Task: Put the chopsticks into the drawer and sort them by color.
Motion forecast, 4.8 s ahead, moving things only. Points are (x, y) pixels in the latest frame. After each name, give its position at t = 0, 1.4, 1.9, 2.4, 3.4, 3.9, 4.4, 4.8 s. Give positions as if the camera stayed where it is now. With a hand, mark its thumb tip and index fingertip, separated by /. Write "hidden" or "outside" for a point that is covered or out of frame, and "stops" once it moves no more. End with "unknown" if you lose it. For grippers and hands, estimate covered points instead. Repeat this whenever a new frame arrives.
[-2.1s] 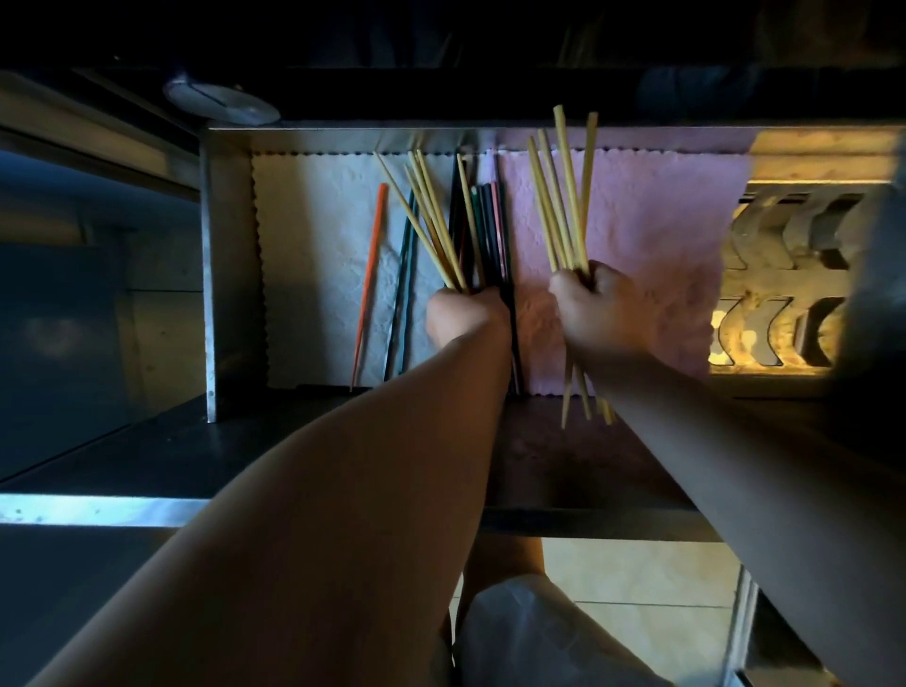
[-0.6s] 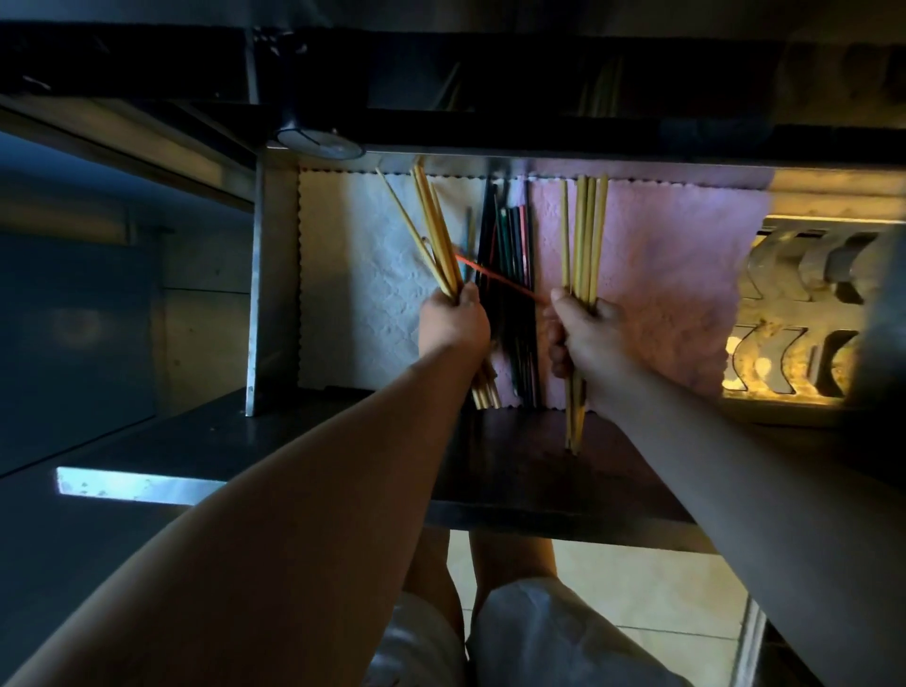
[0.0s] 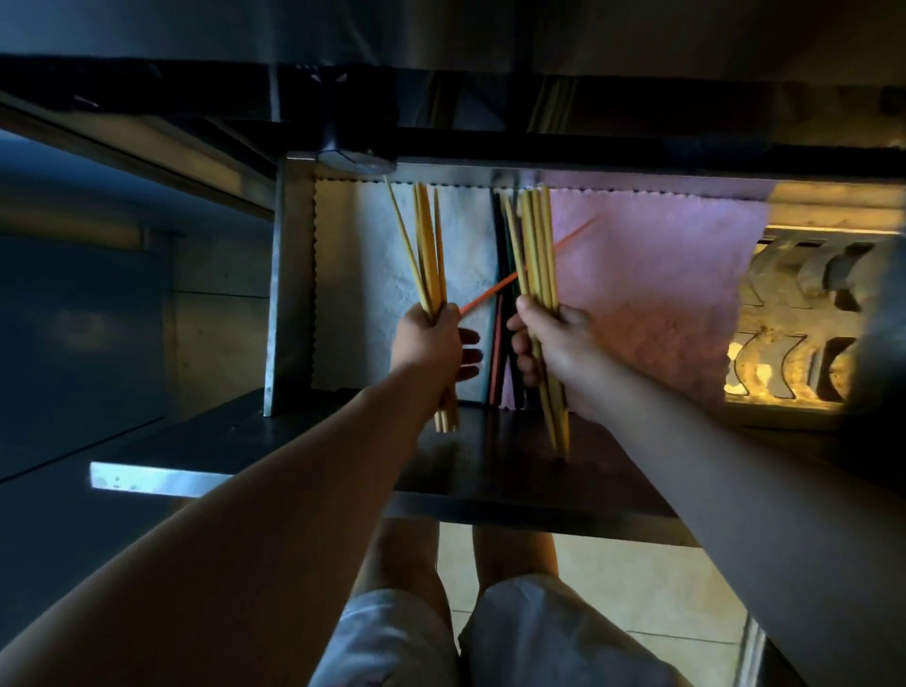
bunch of bamboo chopsticks: (435, 309) (345, 275) (343, 279) (334, 280) stops
bunch of bamboo chopsticks: (542, 314) (378, 276) (377, 284) (363, 281) stops
orange chopstick: (521, 273) (506, 279) (510, 278) (503, 277) (516, 284) (508, 286) stops
left hand: (449, 308)/(457, 319) (364, 359)/(346, 280) (357, 318)/(348, 297) (361, 319)/(369, 292) (360, 322)/(336, 248) (368, 339)/(336, 271) (364, 351)/(358, 274) (366, 356)/(370, 284)
right hand: (518, 298)/(512, 326) (392, 297)/(402, 270) (394, 305)/(393, 283) (378, 298)/(361, 293) (391, 259)/(399, 230) (386, 263)/(395, 235) (384, 263)/(387, 240) (401, 271)/(395, 257)

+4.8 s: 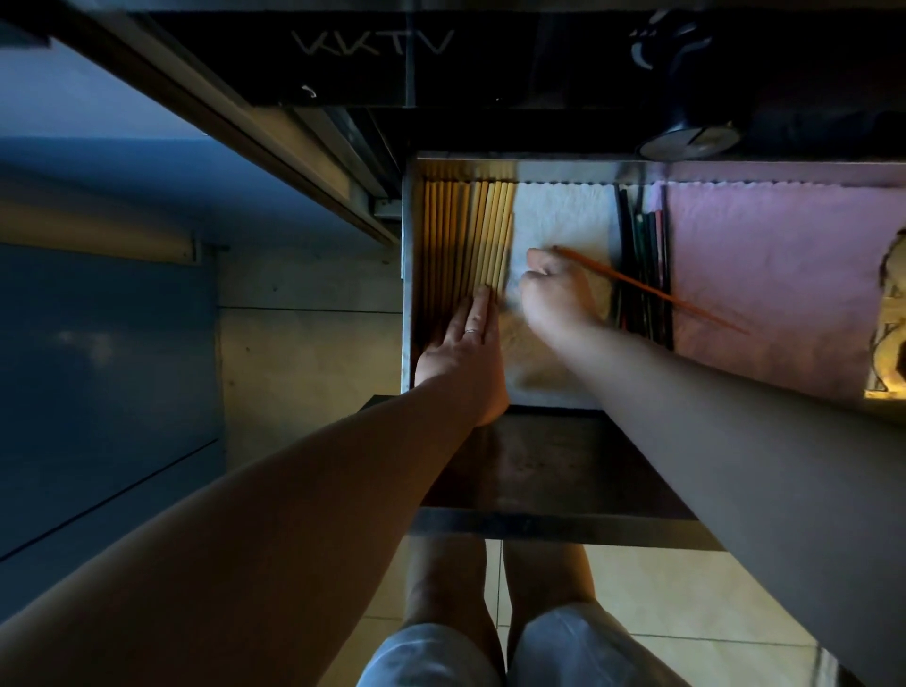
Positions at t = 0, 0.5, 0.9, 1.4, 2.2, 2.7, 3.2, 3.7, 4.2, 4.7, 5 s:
orange chopstick: (647, 289) (647, 287) (649, 297) (717, 287) stops
black chopsticks: hidden hidden (629, 294) (632, 295) (619, 284) (606, 308) (591, 308) (606, 307) (596, 309) (561, 311) (550, 311)
black chopsticks: hidden hidden hidden (686, 298) (689, 300) (688, 298) (677, 299) (679, 307) (680, 304) (649, 304) (641, 302)
left hand: (487, 367)/(489, 290) (556, 374)/(553, 342) (625, 347)/(603, 328) (644, 309)/(612, 301) (614, 263)/(614, 265) (625, 305)/(620, 310) (615, 319)/(626, 315) (635, 317)/(623, 325) (620, 318)/(617, 318) (574, 317)/(578, 316) (562, 318)/(571, 316)
right hand: (528, 275)/(514, 260) (652, 314)/(648, 286) (685, 318)/(681, 311) (737, 332)/(739, 323) (693, 303)/(691, 312) (695, 295)/(698, 288) (650, 292)/(665, 289) (663, 305)/(657, 308) (659, 296)/(663, 315) (639, 299)/(638, 304) (619, 294)/(644, 294)

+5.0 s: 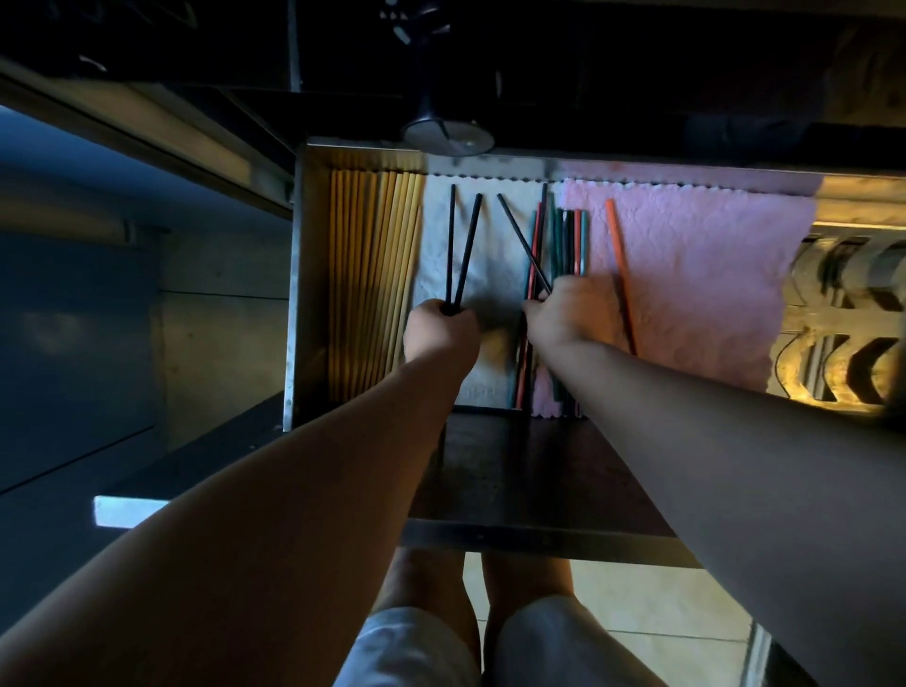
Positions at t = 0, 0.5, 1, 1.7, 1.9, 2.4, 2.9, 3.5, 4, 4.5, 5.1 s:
black chopsticks: (453, 307) (432, 301) (428, 289) (414, 284) stops
black chopsticks: (555, 302) (519, 292) (449, 295) stops
left hand: (466, 315)/(474, 314) (434, 293)/(444, 296) (413, 332)/(402, 301) (408, 360)/(432, 285) (401, 367)/(442, 294) (378, 362)/(418, 296) (377, 349)/(376, 269) (398, 381)/(377, 289) (402, 382)/(380, 291) (406, 373)/(416, 295) (390, 373)/(407, 293)
right hand: (528, 293)/(555, 294) (511, 292)/(512, 300) (465, 307)/(457, 321) (455, 305)/(441, 310) (460, 305)/(442, 307) (454, 305)/(443, 302) (456, 304)/(448, 302) (448, 296)/(448, 287) (450, 309)/(452, 297) (445, 291)/(449, 278) (438, 307)/(437, 309)

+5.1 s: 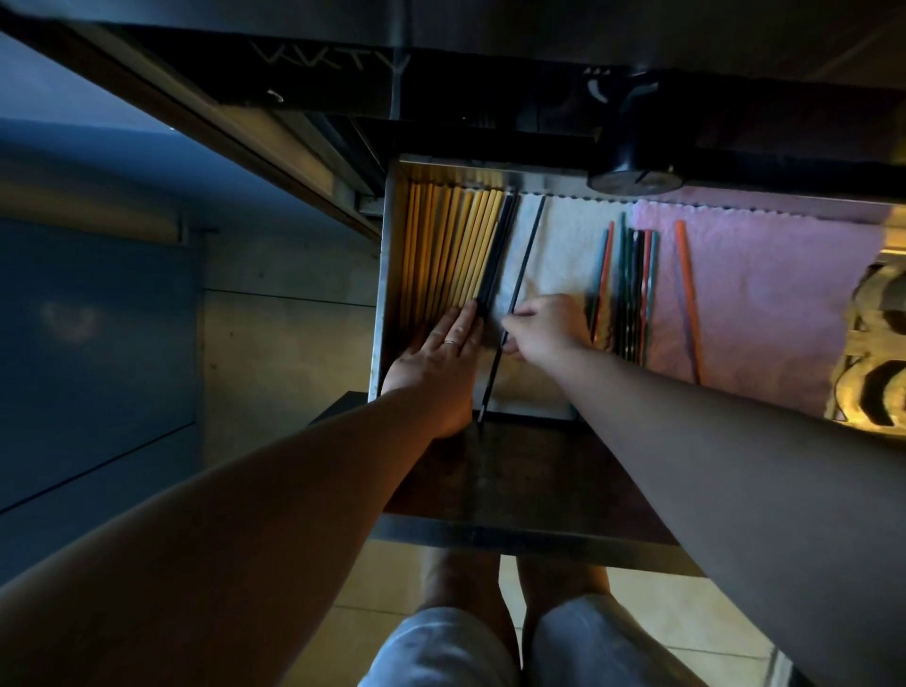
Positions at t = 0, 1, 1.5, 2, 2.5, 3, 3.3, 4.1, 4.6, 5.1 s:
bunch of green chopsticks: hidden (622, 315) (622, 315) (622, 315) (622, 315) (608, 308) (600, 314) (589, 320) (612, 318) (576, 325)
pair of dark navy chopsticks: (630, 316) (630, 316) (630, 316) (630, 316) (630, 316) (630, 316) (633, 322) (637, 314) (685, 322) (694, 317)
light teal chopstick: (648, 317) (648, 317) (648, 317) (648, 317) (648, 317) (648, 317) (648, 317) (648, 317) (648, 317) (678, 327)
left hand: (459, 382)/(480, 306) (470, 372)/(493, 304) (602, 346)/(582, 339) (587, 353)/(575, 355) (590, 337)/(589, 335) (629, 329)/(609, 329) (603, 321)/(603, 335) (597, 320)/(599, 335) (615, 315)/(618, 326) (600, 345)/(583, 335)
right hand: (507, 320)/(504, 321) (525, 321)/(516, 319) (646, 358)/(650, 351) (674, 340)/(678, 334) (711, 328)/(725, 317) (687, 340)/(686, 334) (650, 328)/(641, 323) (634, 302)/(646, 298) (646, 328)/(657, 329) (668, 315)/(674, 331)

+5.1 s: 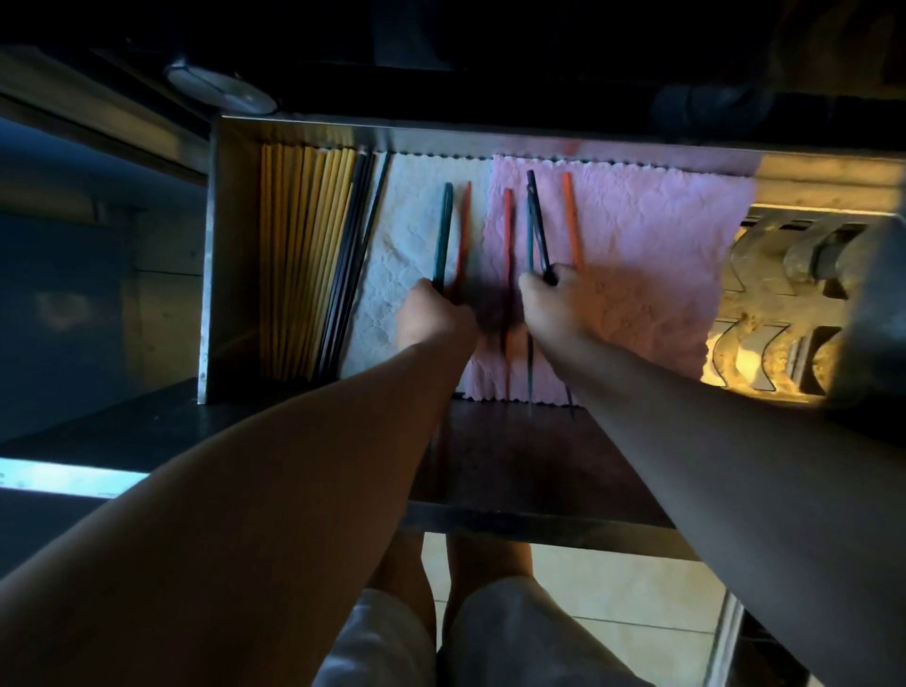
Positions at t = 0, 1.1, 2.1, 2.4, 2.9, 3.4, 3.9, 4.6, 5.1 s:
bunch of green chopsticks: (437, 290) (378, 283) (372, 275) (374, 276) (376, 276) (374, 272) (377, 272) (382, 271) (367, 271)
pair of dark navy chopsticks: (548, 278) (439, 299) (402, 281) (399, 281) (399, 280) (407, 277) (414, 281) (415, 281) (403, 277)
light teal chopstick: (531, 289) (447, 303) (412, 289) (429, 283) stops
left hand: (462, 310)/(450, 301) (395, 305)/(396, 297) (345, 341)/(378, 282) (341, 350)/(371, 278) (341, 344)/(380, 283) (332, 341)/(380, 280) (327, 344)/(379, 286) (328, 346)/(379, 295) (329, 330)/(371, 273)
right hand: (520, 276)/(527, 293) (424, 268)/(417, 293) (407, 273)/(425, 280) (427, 270)/(444, 271) (404, 265)/(413, 265) (410, 247)/(422, 235) (389, 247)/(416, 247) (381, 255)/(397, 269) (394, 255)/(396, 265)

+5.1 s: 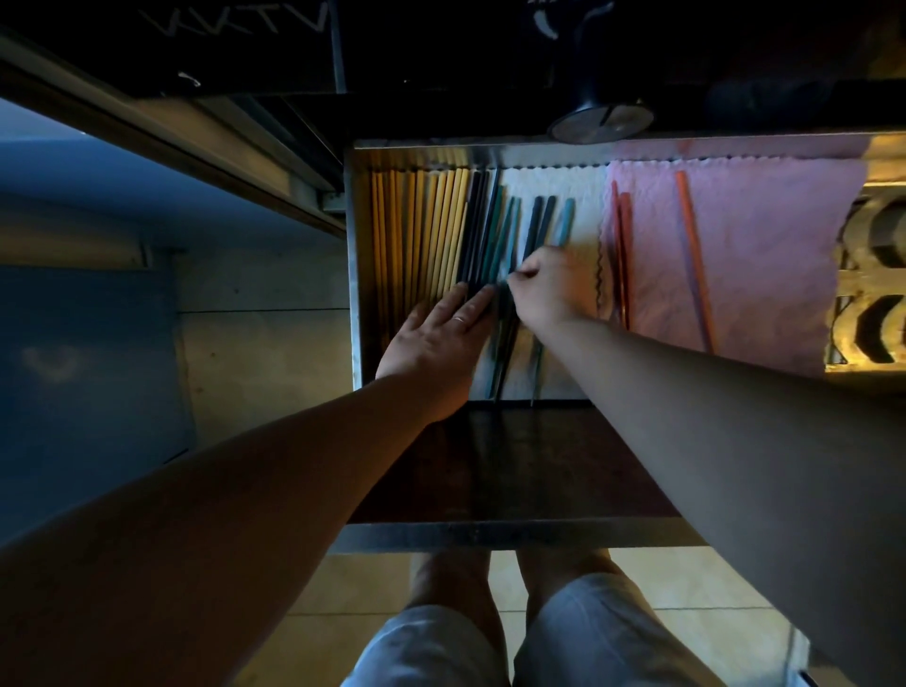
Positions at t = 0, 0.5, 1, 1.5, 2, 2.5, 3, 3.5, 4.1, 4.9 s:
orange chopstick: (698, 261) (698, 261) (698, 261) (698, 261) (698, 261) (698, 261) (698, 261) (690, 273) (581, 293) (559, 289)
light teal chopstick: (552, 290) (552, 290) (558, 290) (499, 292) stops
red chopsticks: (624, 276) (624, 276) (624, 276) (624, 276) (624, 276) (624, 276) (624, 276) (628, 287) (537, 296) (539, 291)
left hand: (458, 352)/(501, 290) (474, 355)/(515, 294) (471, 359)/(514, 294) (463, 354)/(498, 291) (469, 355)/(499, 284) (486, 367)/(503, 292) (641, 322)/(619, 298) (631, 309)/(606, 310) (534, 313)/(520, 313) (523, 345)/(549, 273)
right hand: (513, 270)/(514, 279) (534, 288)/(536, 284) (557, 274)/(571, 275) (505, 278)/(511, 290) (523, 279)/(520, 279) (598, 295)/(584, 291) (713, 297)/(704, 280) (689, 292)/(696, 298) (566, 320)/(578, 317) (568, 295)/(553, 289)

